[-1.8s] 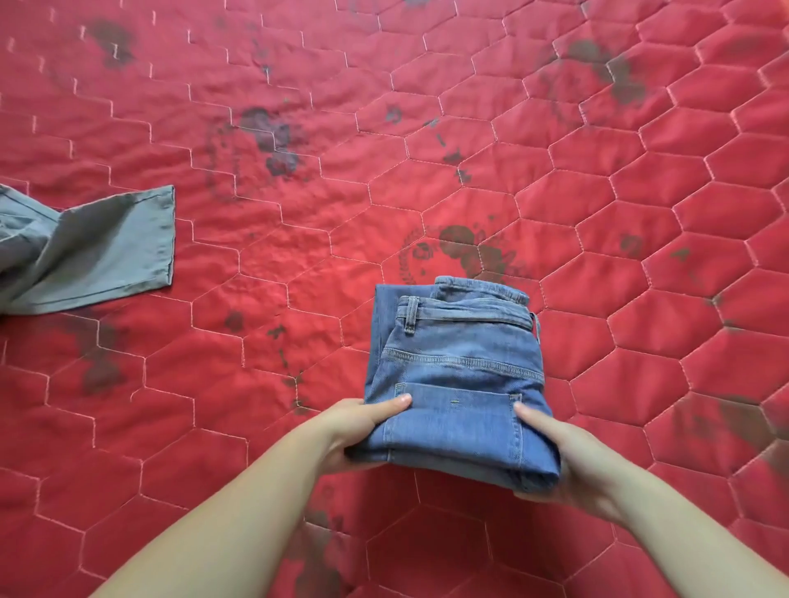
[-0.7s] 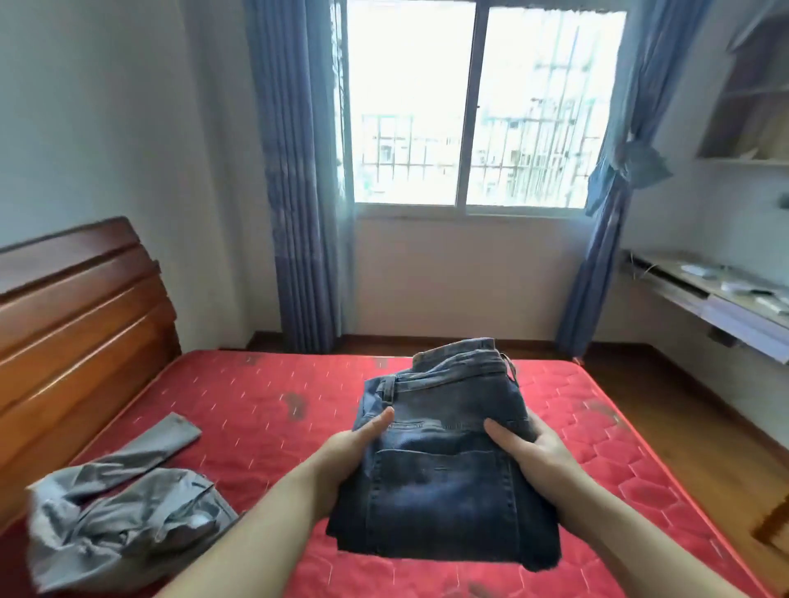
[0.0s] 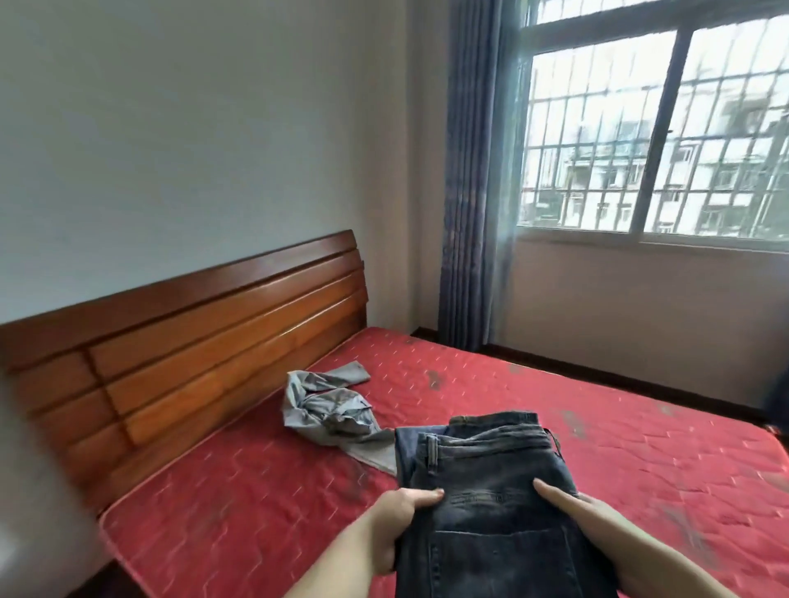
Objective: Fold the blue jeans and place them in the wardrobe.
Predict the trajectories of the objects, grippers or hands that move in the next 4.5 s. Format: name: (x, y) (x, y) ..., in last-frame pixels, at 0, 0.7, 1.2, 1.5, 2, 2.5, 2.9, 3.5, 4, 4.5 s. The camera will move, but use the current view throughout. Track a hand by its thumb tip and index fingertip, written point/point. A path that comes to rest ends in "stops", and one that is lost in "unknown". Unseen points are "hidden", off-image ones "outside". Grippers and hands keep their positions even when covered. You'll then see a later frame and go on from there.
blue jeans: (493, 515) outside hidden hidden hidden hidden hidden hidden hidden hidden
left hand: (448, 503)/(463, 515) outside unknown
right hand: (528, 491)/(526, 502) outside unknown

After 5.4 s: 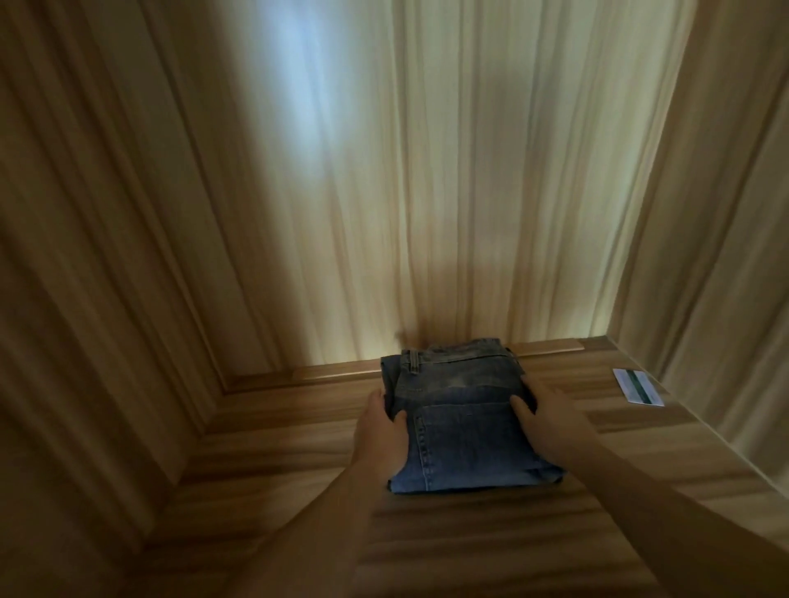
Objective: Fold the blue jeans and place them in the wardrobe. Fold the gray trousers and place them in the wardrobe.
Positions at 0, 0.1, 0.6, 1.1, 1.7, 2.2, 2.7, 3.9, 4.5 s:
blue jeans: (464, 417) (462, 417) (475, 448) (392, 511) (392, 511) hidden hidden hidden hidden
left hand: (403, 407)/(394, 391) (404, 406)/(393, 381) (452, 444)/(457, 377) outside unknown
right hand: (510, 394)/(517, 377) (511, 401)/(521, 382) (555, 449)/(582, 369) unknown

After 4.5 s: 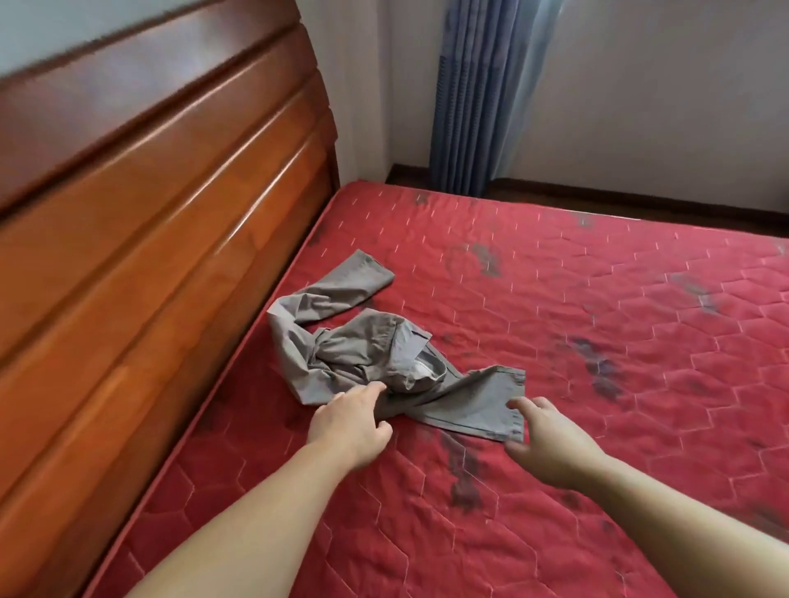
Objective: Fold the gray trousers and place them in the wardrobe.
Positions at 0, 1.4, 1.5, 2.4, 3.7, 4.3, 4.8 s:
gray trousers: (376, 358) (395, 397) (403, 413) outside outside outside outside
left hand: (387, 417)/(384, 381) (416, 418)/(391, 394) (426, 443)/(409, 415) (489, 470)/(569, 413) outside unknown
right hand: (505, 441)/(505, 401) (430, 487)/(447, 513) (420, 500)/(434, 521) (676, 522)/(706, 536) unknown

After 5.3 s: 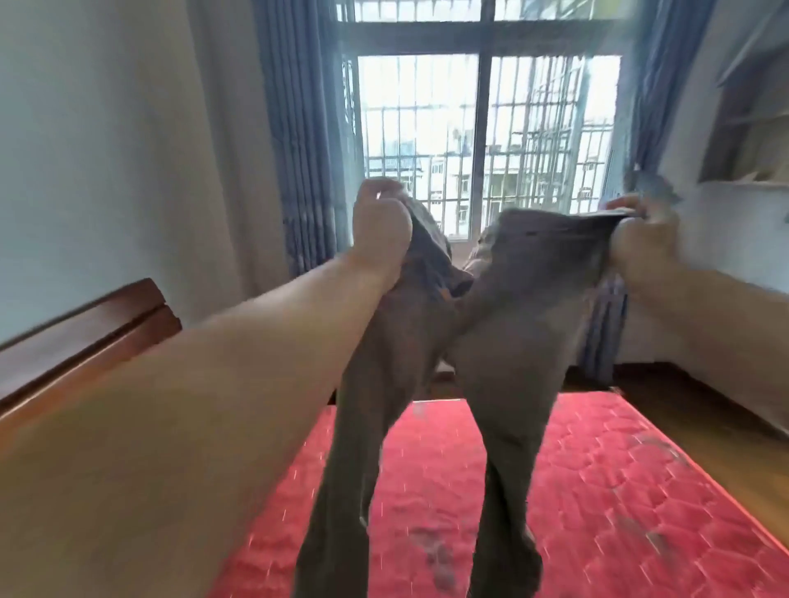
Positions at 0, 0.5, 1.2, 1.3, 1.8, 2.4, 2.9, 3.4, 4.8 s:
gray trousers: (450, 339) (518, 420) outside outside outside outside outside outside outside
left hand: (387, 216)/(404, 193) (373, 366)/(386, 350) outside outside outside outside outside outside outside
right hand: (618, 237)/(594, 215) (676, 416)/(645, 397) outside outside outside outside outside (581, 567)/(592, 568) outside

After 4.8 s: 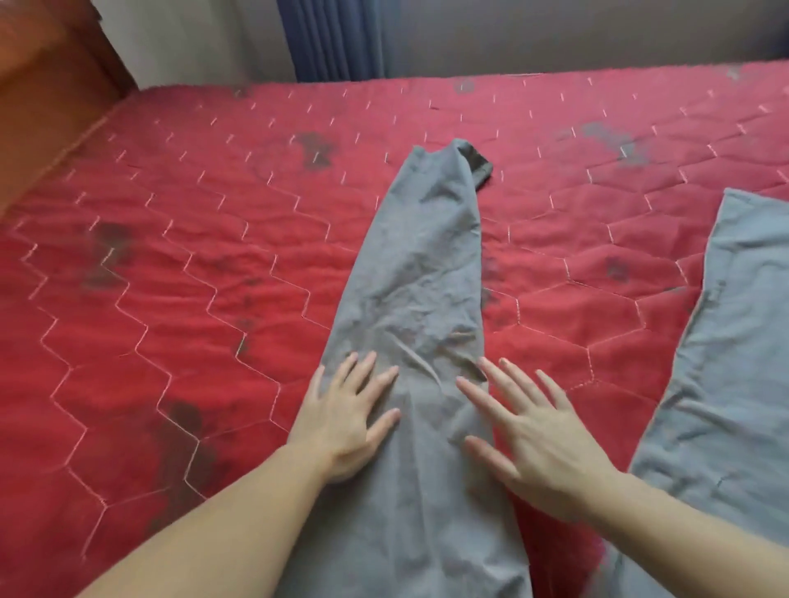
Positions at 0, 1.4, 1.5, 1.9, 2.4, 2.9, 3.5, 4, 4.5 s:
gray trousers: (432, 481) (425, 302) (424, 303) (426, 283) (403, 357) (426, 578) outside outside outside
left hand: (396, 405)/(396, 360) (387, 325)/(392, 287) (387, 325)/(391, 285) (386, 329)/(393, 288) (381, 311)/(377, 284) (369, 380)/(343, 371) outside outside outside
right hand: (468, 433)/(458, 376) (443, 188)/(451, 190) (439, 179)/(450, 179) (418, 128)/(424, 135) (450, 289)/(428, 279) (444, 501)/(428, 487) outside outside outside

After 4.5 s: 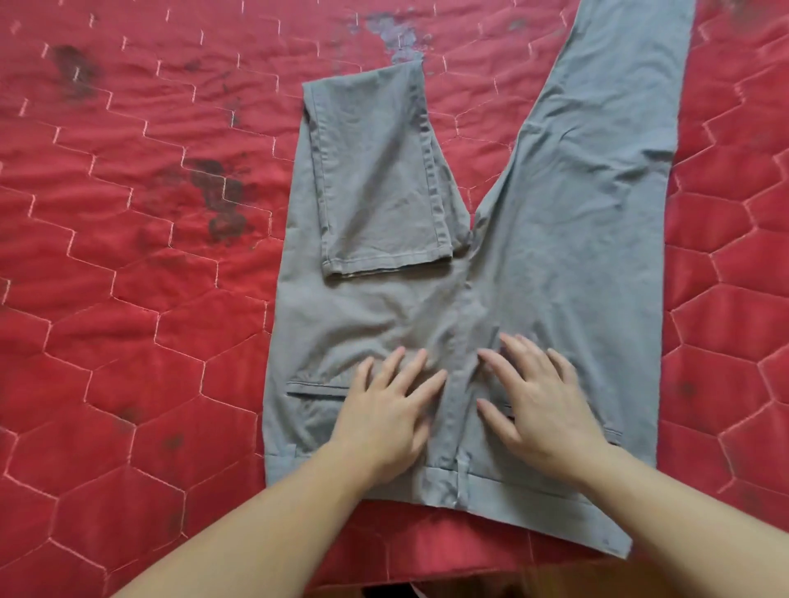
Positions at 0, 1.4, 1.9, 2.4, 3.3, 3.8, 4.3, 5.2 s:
gray trousers: (469, 277) (558, 224) (578, 194) (580, 179) (488, 258) (472, 277) (473, 270) (468, 301)
left hand: (428, 415)/(443, 368) (597, 136)/(590, 111) (584, 137)/(586, 105) (535, 59)/(545, 66) (529, 232)/(516, 218) (509, 274)/(491, 263) (545, 312)/(543, 277) (366, 500)/(421, 424)
right hand: (479, 404)/(483, 359) (644, 81)/(648, 94) outside (650, 105)/(657, 90) (629, 230)/(622, 234) (607, 290)/(627, 299) (618, 296)/(646, 296) (565, 515)/(518, 452)

